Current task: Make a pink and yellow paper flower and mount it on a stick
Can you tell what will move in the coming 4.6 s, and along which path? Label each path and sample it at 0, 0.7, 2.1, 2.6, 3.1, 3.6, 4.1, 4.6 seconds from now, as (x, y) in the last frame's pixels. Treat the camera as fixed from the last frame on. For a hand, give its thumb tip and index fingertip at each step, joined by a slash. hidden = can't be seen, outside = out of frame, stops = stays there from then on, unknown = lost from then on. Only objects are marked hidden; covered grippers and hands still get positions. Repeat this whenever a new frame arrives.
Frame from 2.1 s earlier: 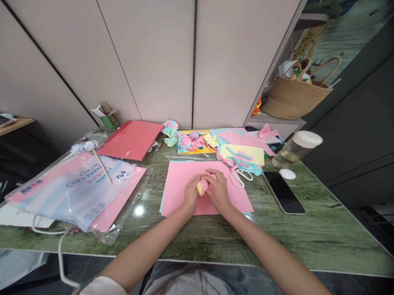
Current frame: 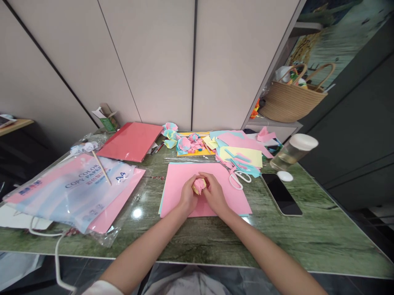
right hand: (206, 188)/(200, 174) (206, 190)/(198, 178) (203, 190)/(201, 173) (202, 188)/(205, 169) (207, 189)/(200, 175) (205, 190)/(199, 174) (204, 191)/(201, 173) (200, 189)/(192, 176)

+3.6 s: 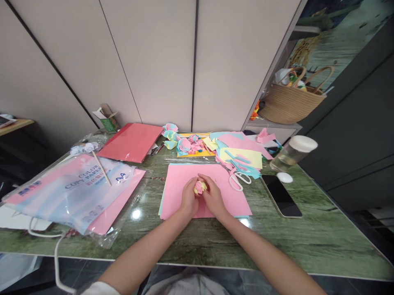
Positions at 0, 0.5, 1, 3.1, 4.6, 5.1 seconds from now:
pink and yellow paper flower: (200, 188) (201, 189) hidden (197, 190) (195, 181) (195, 180)
right hand: (205, 191)/(199, 175) (204, 192)/(201, 174) (200, 190)/(192, 177) (198, 187)/(194, 181) unknown

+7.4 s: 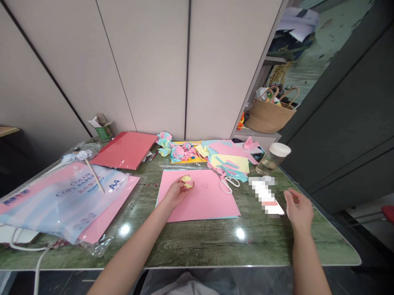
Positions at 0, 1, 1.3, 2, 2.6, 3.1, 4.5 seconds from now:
pink and yellow paper flower: (187, 183) (189, 182) (189, 182) (193, 182) (191, 190) (190, 187) (191, 186)
left hand: (187, 186)/(189, 175) (189, 185)/(191, 177) (188, 185)/(192, 176) (193, 188)/(196, 176) (190, 181)/(193, 180) (188, 180)/(193, 178) (186, 176)/(195, 176)
right hand: (288, 193)/(290, 191) (192, 184)/(190, 177) (189, 190)/(189, 176) (198, 187)/(194, 176) (196, 190)/(189, 181) (195, 189)/(192, 175) (193, 186)/(195, 176)

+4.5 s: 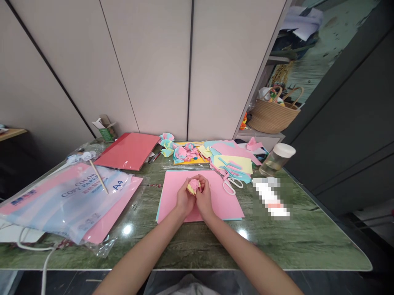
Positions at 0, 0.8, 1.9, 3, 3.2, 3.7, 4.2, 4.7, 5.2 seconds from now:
pink and yellow paper flower: (194, 187) (195, 187) (192, 190) (191, 188) (193, 189) (187, 184) (191, 184) (192, 181) (198, 155)
wooden stick: hidden hidden hidden hidden hidden hidden hidden (209, 162) (199, 145)
left hand: (189, 177)/(198, 177) (191, 180)/(198, 178) (189, 177)/(197, 179) (191, 180)/(197, 182) (195, 179)/(199, 180) (184, 175)/(190, 177) (193, 182)/(190, 175) (197, 182)/(193, 174) (199, 151)/(202, 148)
right hand: (196, 187)/(198, 177) (193, 189)/(195, 182) (198, 192)/(190, 184) (196, 191)/(192, 178) (196, 189)/(194, 177) (224, 174)/(222, 172) (202, 158)/(205, 158) (215, 162)/(216, 164) (211, 147)/(204, 149)

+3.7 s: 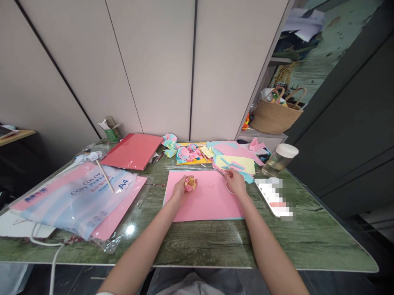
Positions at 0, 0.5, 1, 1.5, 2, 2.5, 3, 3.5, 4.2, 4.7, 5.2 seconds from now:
pink and yellow paper flower: (190, 184) (195, 184) (195, 181) (202, 155) (193, 188) (193, 187) (192, 184) (192, 183) (195, 187) stops
wooden stick: hidden hidden (212, 163) (203, 145) (203, 167) stops
wooden stick: hidden hidden hidden hidden hidden hidden hidden (195, 129) (220, 182) stops
left hand: (187, 175)/(193, 177) (196, 182)/(193, 175) (200, 182)/(196, 174) (203, 151)/(205, 148) (193, 181)/(195, 186) (194, 180)/(196, 185) (193, 178)/(195, 183) (195, 180)/(195, 181) (199, 190)/(199, 182) stops
right hand: (226, 175)/(224, 172) (205, 159)/(208, 158) (218, 162)/(219, 164) (214, 148)/(207, 149) (208, 148)/(207, 151) (188, 143)/(188, 144) unknown

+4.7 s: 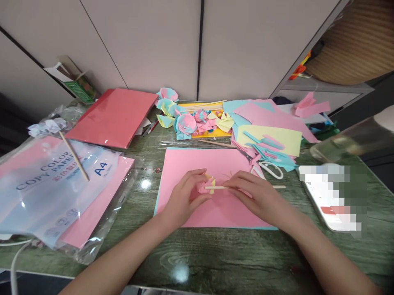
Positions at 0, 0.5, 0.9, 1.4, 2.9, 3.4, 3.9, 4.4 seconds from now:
pink and yellow paper flower: (206, 185) (206, 185) (205, 182) (203, 182) (205, 185) (209, 194) (212, 193) (214, 188)
wooden stick: (245, 188) (248, 187) (248, 186) (247, 193) (250, 203) (248, 212) (249, 209) (251, 205)
left hand: (210, 197)/(210, 181) (209, 193)/(210, 178) (199, 180)/(206, 176) (195, 176)/(200, 172) (197, 183)/(203, 179) (201, 189)/(214, 191) (204, 191)/(216, 191) (216, 202)/(212, 191)
right hand: (233, 189)/(221, 186) (234, 189)/(221, 186) (237, 185)/(226, 183) (231, 184)/(221, 181) (229, 195)/(214, 183) (228, 203)/(216, 196) (227, 200)/(224, 202) (228, 198)/(222, 201)

